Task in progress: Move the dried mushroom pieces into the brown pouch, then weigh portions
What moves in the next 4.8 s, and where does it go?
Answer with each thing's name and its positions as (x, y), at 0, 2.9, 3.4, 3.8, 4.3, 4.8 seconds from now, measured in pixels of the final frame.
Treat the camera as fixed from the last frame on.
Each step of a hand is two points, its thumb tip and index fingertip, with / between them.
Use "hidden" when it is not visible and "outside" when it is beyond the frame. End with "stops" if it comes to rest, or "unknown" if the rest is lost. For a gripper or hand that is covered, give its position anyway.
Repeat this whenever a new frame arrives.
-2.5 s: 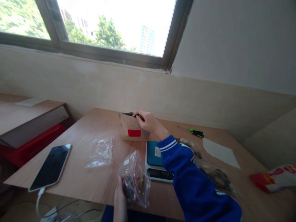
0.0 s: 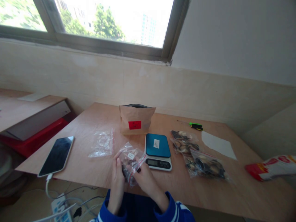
clear zip bag: (130, 162) (126, 161) (126, 161) (125, 161) (126, 160) (121, 149)
left hand: (119, 157)/(121, 153) (115, 158)/(116, 154) (114, 160)/(116, 155) (115, 160)/(115, 155) (113, 160)/(116, 155) (111, 150)/(115, 144)
right hand: (126, 166)/(125, 159) (134, 113)/(130, 109) (132, 110)/(134, 111) (126, 107)/(133, 112) (124, 107)/(132, 117) (130, 153)/(122, 151)

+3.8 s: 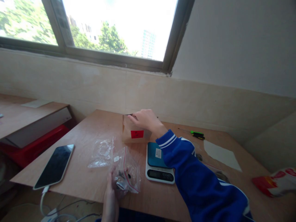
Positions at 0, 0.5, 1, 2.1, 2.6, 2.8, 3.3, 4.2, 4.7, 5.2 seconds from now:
brown paper pouch with red label: (136, 130) (136, 130) (136, 130) (136, 130) (136, 130) (136, 130) (136, 130) (136, 130) (138, 132) (136, 143)
clear zip bag: (126, 172) (127, 171) (123, 159) (132, 163) (131, 159) (131, 155) (114, 148) (103, 151) stops
handful of dried mushroom pieces: hidden hidden hidden (131, 170) (132, 166) (135, 162) (140, 154) (151, 134) (146, 117) (143, 134)
left hand: (115, 171)/(116, 165) (113, 171)/(117, 165) (113, 161)/(116, 153) (128, 148)/(130, 147) (125, 147)/(129, 143) (123, 146)/(126, 142) (102, 145)/(106, 139) (112, 151)/(112, 145) (136, 124)/(138, 114) (136, 144)/(139, 143)
right hand: (128, 116)/(136, 120) (127, 116)/(134, 125) (132, 164)/(125, 161) (132, 156)/(127, 159) (133, 153)/(131, 157) (137, 151)/(136, 155) (140, 144)/(140, 149) (154, 125)/(152, 127) (147, 107)/(144, 111) (141, 124)/(138, 130)

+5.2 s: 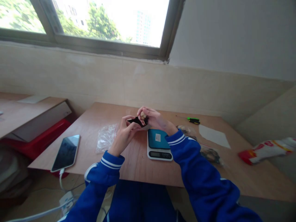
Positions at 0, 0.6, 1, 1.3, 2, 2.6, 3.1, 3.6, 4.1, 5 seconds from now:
brown paper pouch with red label: (138, 126) (138, 126) (140, 123) (138, 117) (136, 117) stops
clear zip bag: (211, 155) (211, 155) (211, 155) (208, 154) (161, 160) (148, 147) (158, 154) (160, 154) (154, 154) (147, 157)
left hand: (137, 128)/(140, 128) (136, 132)/(139, 131) (134, 129)/(138, 119) (137, 122)/(134, 105) (154, 152)/(153, 150) (148, 148)/(144, 153) (148, 154)/(144, 163) (148, 149)/(154, 148) (143, 149)/(146, 149) (138, 145)/(141, 155)
right hand: (141, 109)/(138, 115) (138, 126)/(134, 125) (178, 136)/(177, 131) (197, 150)/(198, 146) (166, 141)/(161, 140) (147, 153)/(146, 149) (168, 144)/(168, 146) (172, 147)/(171, 147) (155, 152)/(154, 146) (147, 151)/(144, 151)

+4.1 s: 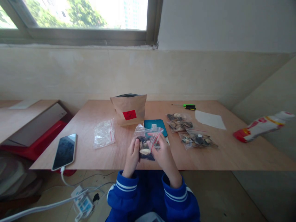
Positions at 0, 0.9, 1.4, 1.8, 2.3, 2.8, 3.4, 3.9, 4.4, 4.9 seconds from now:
clear zip bag: (147, 142) (142, 146) (139, 141) (129, 138) (124, 138) (124, 139) (120, 141) (122, 136) (127, 139) (134, 137)
dark dried mushroom pieces: hidden (149, 143) (153, 129) (150, 92) (133, 93) (131, 101) hidden hidden hidden hidden
left hand: (138, 139)/(143, 140) (133, 137)/(138, 146) (131, 138)/(142, 140) (124, 137)/(133, 142) (117, 138)/(127, 143) (118, 138)/(127, 143) (115, 139)/(124, 142) (114, 140)/(123, 138) (119, 141)/(119, 134) (129, 143)/(128, 137)
right hand: (150, 141)/(148, 135) (142, 142)/(140, 141) (147, 127)/(146, 124) (150, 91)/(149, 90) (130, 94)/(129, 96) (129, 105)/(127, 103) (121, 108)/(130, 114) (139, 125)/(133, 124) (130, 143)/(127, 137) (137, 138)/(135, 137)

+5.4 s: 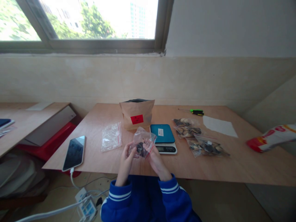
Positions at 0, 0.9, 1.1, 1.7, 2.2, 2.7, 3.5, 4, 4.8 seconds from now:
clear zip bag: (143, 142) (134, 143) (135, 142) (133, 141) (131, 141) (129, 141) (127, 143) (128, 142) (127, 136)
dark dried mushroom pieces: (141, 149) (149, 132) (150, 107) (137, 100) hidden hidden hidden hidden hidden
small dried mushroom piece: hidden hidden (144, 142) (139, 147) (137, 147) (135, 147) (136, 149) (143, 97) hidden
left hand: (137, 148)/(135, 143) (133, 153)/(133, 143) (132, 153)/(132, 141) (129, 152)/(131, 143) (127, 151)/(127, 143) (127, 151)/(127, 141) (127, 151)/(126, 142) (124, 151)/(123, 141) (122, 146)/(125, 141)
right hand: (143, 144)/(144, 140) (153, 129)/(153, 124) (153, 104)/(154, 98) (135, 101)/(131, 99) (134, 108)/(134, 111) (131, 105)/(132, 108) (139, 149)/(138, 147) (142, 98)/(143, 96) (136, 148)/(140, 132)

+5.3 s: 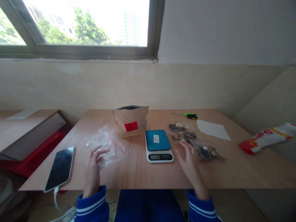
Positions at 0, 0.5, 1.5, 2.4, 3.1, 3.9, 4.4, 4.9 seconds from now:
clear zip bag: (208, 152) (211, 154) (170, 167) (144, 166) (141, 162) (153, 160) (149, 159) (150, 163)
right hand: (176, 151)/(178, 144) (203, 156)/(200, 152) (180, 151)/(182, 152) (143, 166)/(143, 171) (149, 161)/(145, 163) (166, 149)/(163, 147) (150, 158)/(147, 154) (144, 165)/(143, 156)

